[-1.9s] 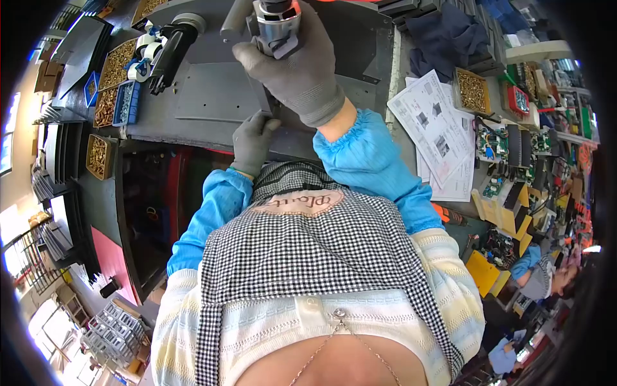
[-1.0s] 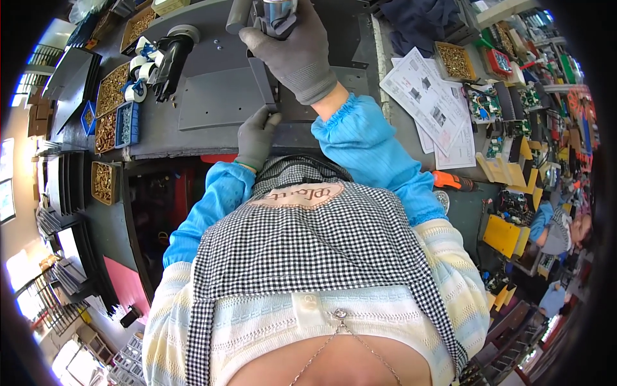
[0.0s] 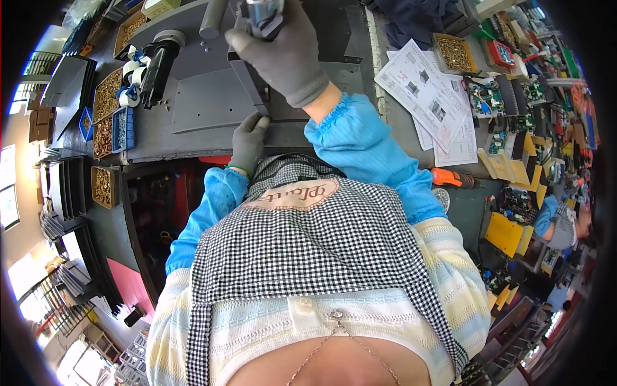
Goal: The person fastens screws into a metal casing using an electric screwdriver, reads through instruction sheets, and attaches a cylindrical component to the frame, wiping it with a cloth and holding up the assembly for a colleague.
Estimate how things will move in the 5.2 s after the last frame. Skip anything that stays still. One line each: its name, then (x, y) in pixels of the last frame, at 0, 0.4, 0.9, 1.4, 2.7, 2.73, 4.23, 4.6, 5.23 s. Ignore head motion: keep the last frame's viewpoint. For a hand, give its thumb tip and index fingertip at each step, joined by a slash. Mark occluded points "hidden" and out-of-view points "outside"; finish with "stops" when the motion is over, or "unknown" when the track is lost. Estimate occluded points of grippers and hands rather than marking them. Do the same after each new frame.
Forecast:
silver power screwdriver with orange coiled hose: (262, 14) (262, 16) (265, 13) (269, 13) (415, 17) (401, 11) outside outside outside
grey metal casing with white caster wheel: (254, 89) (254, 89) (254, 89) (254, 89) (254, 89) (254, 89) (252, 62) stops
left hand: (266, 119)/(263, 114) (266, 120)/(263, 114) (260, 120)/(258, 115) (242, 131)/(246, 120) (205, 117)/(213, 106) (206, 113)/(215, 101) (269, 108)/(262, 96) (269, 110)/(261, 97) (269, 105)/(260, 91)
right hand: (227, 45)/(248, 1) (229, 44)/(253, 3) (230, 45)/(250, 2) (236, 45)/(258, 6) outside outside outside outside outside

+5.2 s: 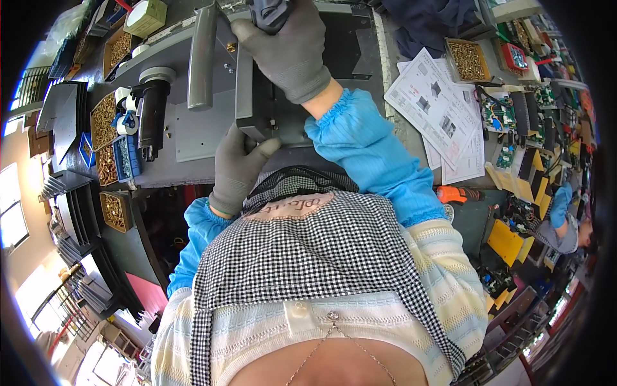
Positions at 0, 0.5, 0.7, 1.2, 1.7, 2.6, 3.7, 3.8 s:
silver power screwdriver with orange coiled hose: (271, 13) (268, 10) (276, 6) (271, 2) (276, 1) (457, 114) (422, 111) (419, 110)
left hand: (275, 145)/(264, 129) (254, 146)/(258, 131) (235, 147)/(244, 131) (242, 137)/(252, 130) (242, 136)/(248, 131) (246, 154)/(263, 150) (225, 151)/(243, 147) (221, 151)/(241, 148)
right hand: (237, 27)/outside (233, 40)/outside (232, 35)/outside (229, 31)/outside (231, 29)/outside (508, 109)/(502, 69) (454, 91)/(438, 77) (454, 91)/(439, 75)

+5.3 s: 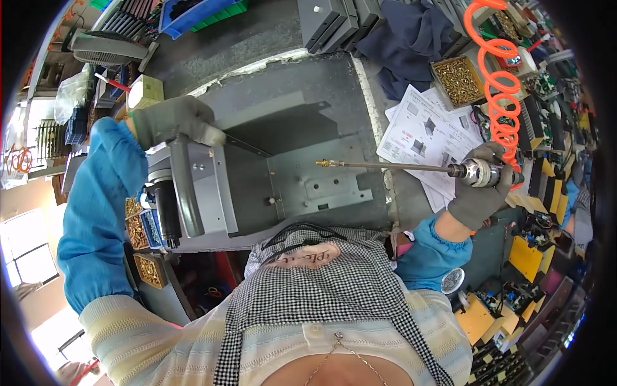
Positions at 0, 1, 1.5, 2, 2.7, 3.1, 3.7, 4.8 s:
silver power screwdriver with orange coiled hose: (481, 174) (533, 194) (505, 152) (467, 115) (469, 173) (429, 225) (220, 370) (243, 336)
grey metal casing with white caster wheel: (255, 174) (254, 144) (256, 171) (260, 180) (258, 180) (255, 176) (255, 174) (254, 180)
small brass screw: (322, 163) (363, 128) (320, 140) (272, 138) (290, 175) (291, 196) (280, 228) (286, 220)
left hand: (221, 143)/(194, 137) (302, 208)/(287, 198) (301, 220)/(298, 215) (315, 218)/(278, 203) (313, 214)/(277, 198) (314, 213)/(277, 197) (314, 212)/(282, 198) (313, 214)/(274, 191)
right hand: (510, 170)/(504, 151) (561, 212)/(562, 183) (552, 157)/(543, 118) (539, 116)/(511, 68) (535, 184)/(518, 119) (480, 254)/(521, 150) (227, 384)/(142, 385) (189, 352)/(170, 320)

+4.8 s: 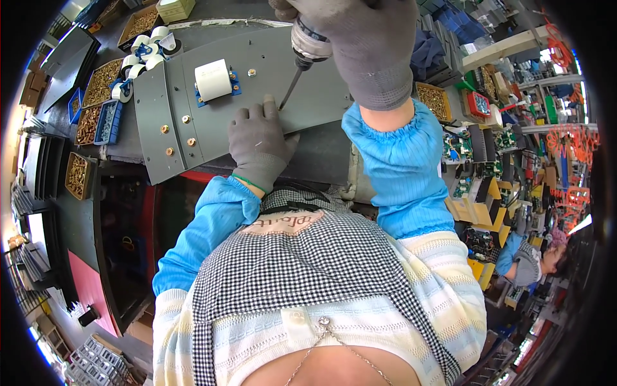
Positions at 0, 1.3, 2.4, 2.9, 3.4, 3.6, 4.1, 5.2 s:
silver power screwdriver with orange coiled hose: (312, 37) outside outside (442, 58) (431, 63) (435, 65) (429, 65) outside
small brass screw: hidden (272, 114) hidden hidden (283, 125) (279, 125) (279, 128) (267, 49)
left hand: (289, 138)/(267, 99) (266, 108)/(267, 101) (265, 118)/(266, 110) (265, 118)/(270, 109) (264, 123)/(270, 113) (266, 122)/(271, 111) (268, 126)/(266, 113) (265, 129)/(255, 101)
right hand: outside outside outside (491, 43)/(488, 12) (480, 50)/(470, 16) (483, 50)/(474, 20) (465, 44)/(459, 23) outside

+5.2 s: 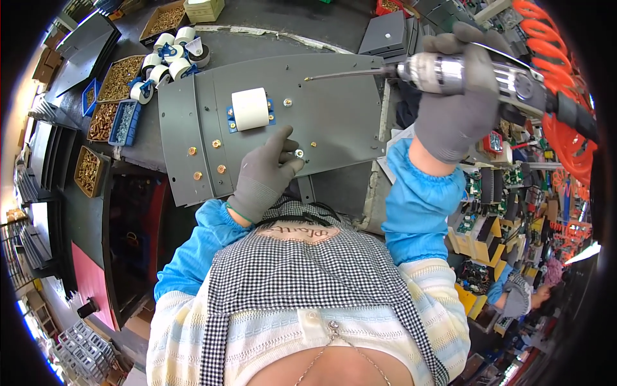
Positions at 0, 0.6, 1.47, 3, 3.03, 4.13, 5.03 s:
silver power screwdriver with orange coiled hose: (453, 74) (354, 17) (351, 18) (345, 14) (345, 14) hidden outside
left hand: (296, 163)/(289, 132) (299, 164)/(294, 136) (299, 165)/(295, 136) (301, 167)/(296, 138) (301, 167)/(296, 137) (268, 169)/(266, 148) (223, 156)/(222, 142)
right hand: (475, 52)/(474, 33) outside outside outside outside unknown

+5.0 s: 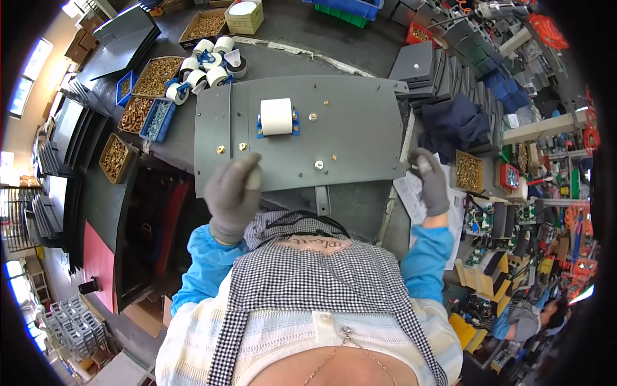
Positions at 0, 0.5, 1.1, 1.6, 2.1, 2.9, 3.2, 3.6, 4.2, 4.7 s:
grey metal casing with white caster wheel: (299, 131) (302, 138) (288, 139) (284, 130) (327, 130) (311, 108) (325, 106) (350, 100) (378, 106) (380, 108)
small brass screw: (334, 157) (334, 159) (333, 162) (326, 175) (350, 202) (358, 136) hidden hidden hidden hidden
small brass screw: (326, 102) (326, 104) (326, 107) (345, 116) (391, 146) (355, 89) (370, 91) (395, 93) (412, 104) (427, 115)
left hand: (251, 170)/(252, 157) (197, 175)/(203, 166) (203, 169)/(217, 157) (192, 135)/(215, 122) (210, 109)/(242, 77) (194, 97)/(212, 90) (203, 93)/(211, 87) (231, 74)/(233, 63) (241, 30)/(267, 25) (265, 21)/(287, 19)
right hand: (421, 159)/(416, 150) (404, 170)/(383, 158) (372, 177)/(369, 161) (360, 204)/(362, 188) (342, 209)/(341, 189) (333, 186)/(352, 174) (322, 166)/(361, 144) (331, 155)/(362, 118) (368, 160)/(384, 117) (381, 172)/(397, 125)

